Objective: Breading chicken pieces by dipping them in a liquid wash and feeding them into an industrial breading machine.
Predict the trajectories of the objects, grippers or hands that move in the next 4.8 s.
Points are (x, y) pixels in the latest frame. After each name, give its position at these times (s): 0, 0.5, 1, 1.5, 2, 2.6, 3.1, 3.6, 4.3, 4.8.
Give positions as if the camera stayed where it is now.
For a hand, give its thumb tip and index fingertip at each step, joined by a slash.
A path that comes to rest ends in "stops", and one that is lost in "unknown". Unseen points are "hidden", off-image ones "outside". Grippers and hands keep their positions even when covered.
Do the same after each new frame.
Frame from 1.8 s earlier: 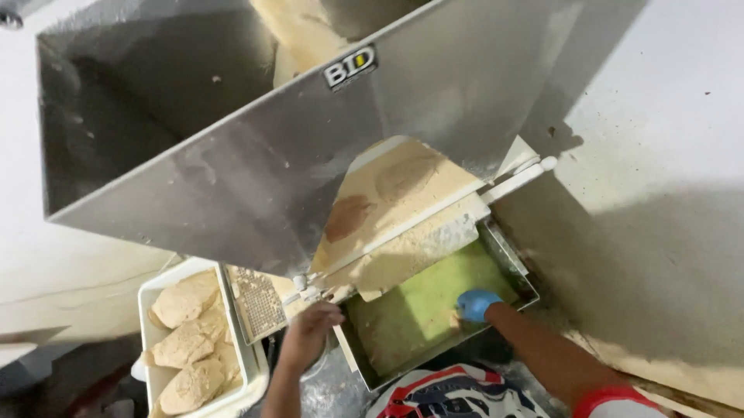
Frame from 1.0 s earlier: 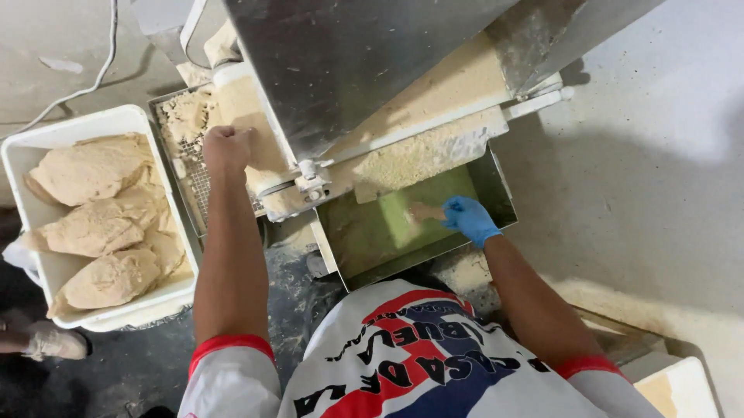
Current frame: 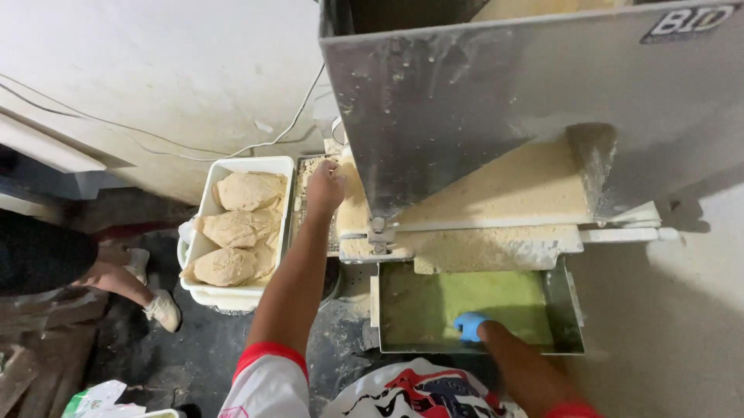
thin chicken cutlet: (346, 181) (339, 170) (346, 245) (496, 218) hidden hidden hidden hidden hidden hidden
breaded chicken cutlet: hidden hidden hidden hidden (335, 189) (347, 186) (293, 183) (242, 192) (250, 194) (250, 194)
thin chicken cutlet: hidden hidden hidden (447, 339) (461, 326) (476, 312) (465, 305) (479, 318) (504, 184) hidden
left hand: (344, 177)/(338, 169) (323, 150)/(327, 144) (327, 228)/(324, 216) (479, 211)/(483, 199) (341, 197)/(324, 194) (334, 180)/(328, 171) (276, 173)/(273, 166) (274, 185)/(260, 170) (367, 199)/(352, 194) (347, 202)/(340, 204)
right hand: (458, 340)/(458, 332) (452, 335)/(453, 334) (456, 337)/(459, 340) (452, 341)/(451, 339) (454, 323)/(471, 332) (476, 314)/(477, 311) (466, 306)/(465, 299) (476, 317)/(479, 314) (493, 191)/(501, 174) (403, 308)/(403, 293)

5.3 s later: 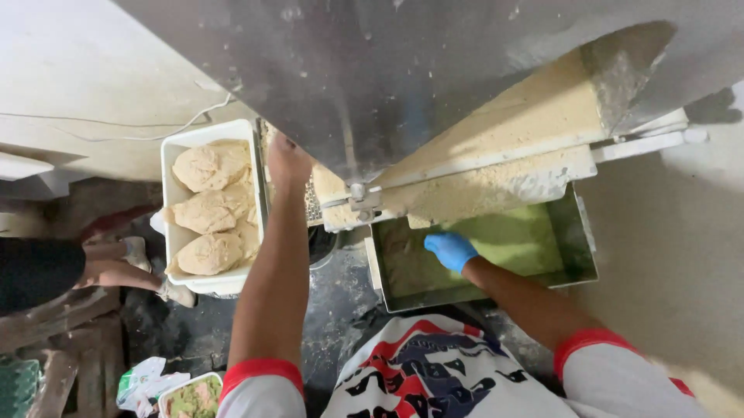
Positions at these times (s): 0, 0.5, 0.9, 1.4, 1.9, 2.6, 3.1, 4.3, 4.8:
thin chicken cutlet: (312, 168) (292, 134) (289, 116) (220, 132) (167, 162) (187, 162) stops
thin chicken cutlet: hidden hidden hidden hidden hidden (333, 137) (292, 127) (261, 139) (263, 130)
large chicken cutlet: hidden (448, 249) (462, 259) (468, 261) (472, 251) (477, 204) hidden (387, 148) (448, 110)
left hand: (294, 131)/(294, 134) (274, 115)/(267, 126) (254, 97)/(249, 97) (158, 113)/(158, 115) (152, 139)/(161, 136) (307, 114)/(319, 117) (283, 124)/(276, 122) (254, 135)/(241, 133) (258, 129)/(245, 127)
right hand: (425, 247)/(421, 244) (463, 249)/(457, 237) (469, 265)/(482, 262) (486, 250)/(493, 254) (504, 248)/(513, 247) (520, 167)/(545, 161) (503, 55)/(500, 74) (396, 117)/(407, 96) (464, 78)/(479, 59)

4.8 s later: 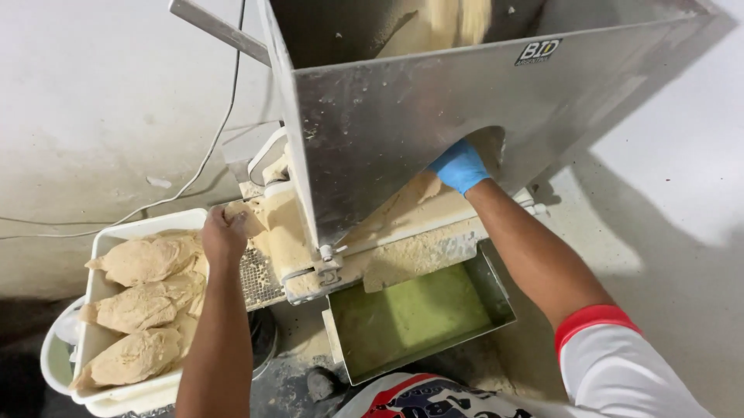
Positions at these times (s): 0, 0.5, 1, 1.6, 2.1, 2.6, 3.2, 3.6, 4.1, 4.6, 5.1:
thin chicken cutlet: (245, 218) (236, 219) (234, 229) (302, 354) (439, 191) (418, 188) hidden hidden hidden hidden hidden
large chicken cutlet: (416, 189) (426, 179) (396, 200) (396, 200) (396, 200) (396, 200) (319, 221) (279, 232) (270, 217) (263, 210) (260, 213)
rounded chicken cutlet: hidden hidden hidden hidden hidden hidden (436, 316) (424, 334) (418, 335) (413, 322) (412, 318)
left hand: (245, 216)/(231, 214) (236, 216)/(224, 215) (229, 223)/(215, 217) (291, 346)/(289, 347) (430, 199)/(438, 184) (367, 311)/(369, 304) (265, 248)/(253, 244) (282, 225)/(268, 228) (261, 218)/(258, 215) (245, 196)/(241, 186) (237, 198)/(234, 187)
right hand: (418, 174)/(423, 164) (427, 169)/(436, 163) (388, 254)/(387, 244) (410, 336)/(406, 313) (434, 345)/(431, 339) (434, 342)/(434, 341) (435, 322)/(441, 300) (430, 335)/(429, 324) (420, 336)/(420, 339) (412, 323)/(405, 316) (415, 321)/(408, 313)

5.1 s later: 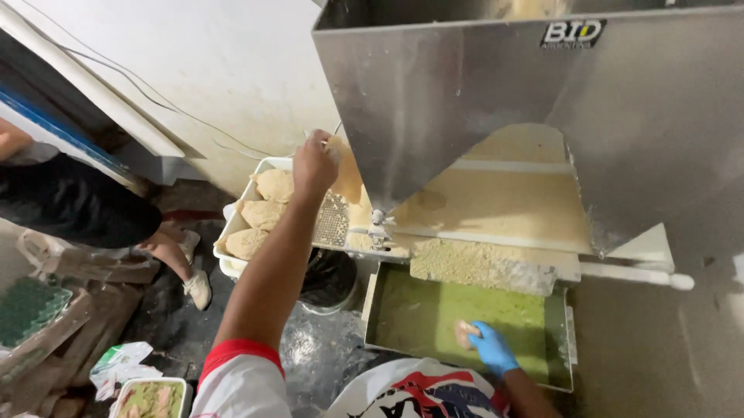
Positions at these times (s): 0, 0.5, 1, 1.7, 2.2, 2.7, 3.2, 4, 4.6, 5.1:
thin chicken cutlet: hidden hidden hidden (341, 202) (312, 195) (265, 167) (263, 173) (272, 173) (272, 173) hidden
large chicken cutlet: (344, 170) (397, 261) (485, 194) hidden hidden hidden hidden (365, 193) (342, 176) (323, 161)
rounded chicken cutlet: (465, 333) (452, 336) (455, 343) (483, 350) (489, 349) (483, 352) (458, 317) (448, 237) (442, 193) (442, 193)
left hand: (328, 150)/(330, 142) (388, 235)/(390, 220) (441, 220)/(433, 220) (352, 201)/(352, 203) (324, 185)/(318, 192) (261, 169)/(262, 164) (296, 190)/(285, 177) (358, 189)/(355, 187) (343, 164)/(337, 156) (319, 147)/(311, 134)
right hand: (466, 336)/(463, 327) (456, 336)/(458, 329) (459, 342)/(457, 337) (471, 340)/(473, 339) (473, 343)/(479, 343) (463, 339)/(474, 343) (439, 293)/(450, 290) (449, 332)/(466, 320) (465, 368)/(472, 362) (471, 345)/(473, 346)

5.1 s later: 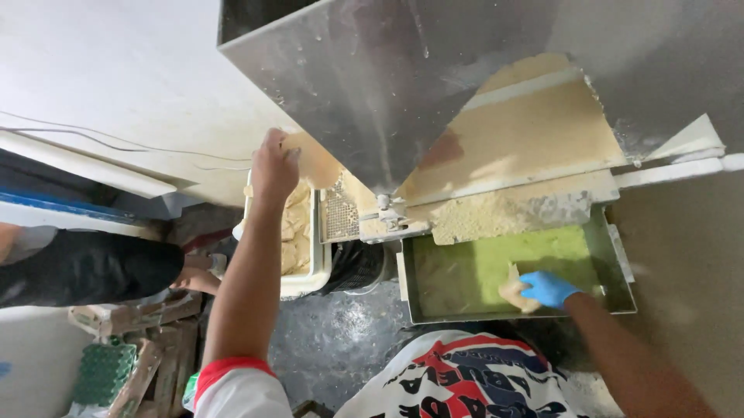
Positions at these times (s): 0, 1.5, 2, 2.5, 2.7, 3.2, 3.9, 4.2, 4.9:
large chicken cutlet: (312, 159) (271, 190) stops
rounded chicken cutlet: (442, 151) hidden (366, 179) (351, 163) (332, 169) (451, 203) (468, 163) (434, 165) (355, 172)
long chicken cutlet: (516, 291) (502, 289) (498, 289) (513, 283) (528, 287) (533, 278) (536, 269) (496, 264) (437, 137)
left hand: (301, 152)/(288, 141) (350, 166)/(357, 177) (358, 176)/(355, 177) (321, 165)/(321, 152) (324, 185)/(317, 174) (440, 197)/(436, 214) (389, 238)/(386, 240) (364, 177)/(365, 185) (350, 174)/(340, 167)
right hand: (521, 293)/(523, 291) (529, 302)/(543, 285) (532, 296)/(552, 279) (546, 282)/(556, 265) (544, 286)/(544, 278) (535, 283)/(534, 273) (554, 270)/(564, 263) (541, 268)/(551, 257) (455, 255)/(456, 246)

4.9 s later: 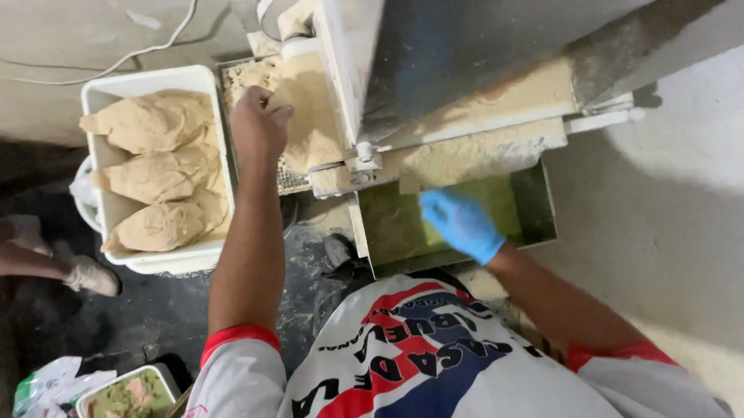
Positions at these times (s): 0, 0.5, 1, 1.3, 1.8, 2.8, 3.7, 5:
rounded chicken cutlet: (293, 107) (282, 102) (267, 82) (220, 78) (118, 112) (107, 108) (114, 109) (102, 112)
long chicken cutlet: (494, 93) (494, 93) (494, 93) (494, 93) hidden hidden hidden (249, 107)
left hand: (290, 111)/(271, 99) (272, 103)/(252, 91) (251, 69)/(223, 51) (185, 54)/(151, 31) (64, 92)/(54, 88) (269, 129)/(269, 109) (93, 90)/(97, 76) (225, 84)/(234, 91)
right hand: (424, 210)/(423, 199) (407, 231)/(406, 233) (390, 233)/(393, 234) (403, 236)/(405, 233) (395, 247)/(398, 238) (386, 250)/(382, 234) (406, 234)/(413, 222) (418, 220)/(418, 207)

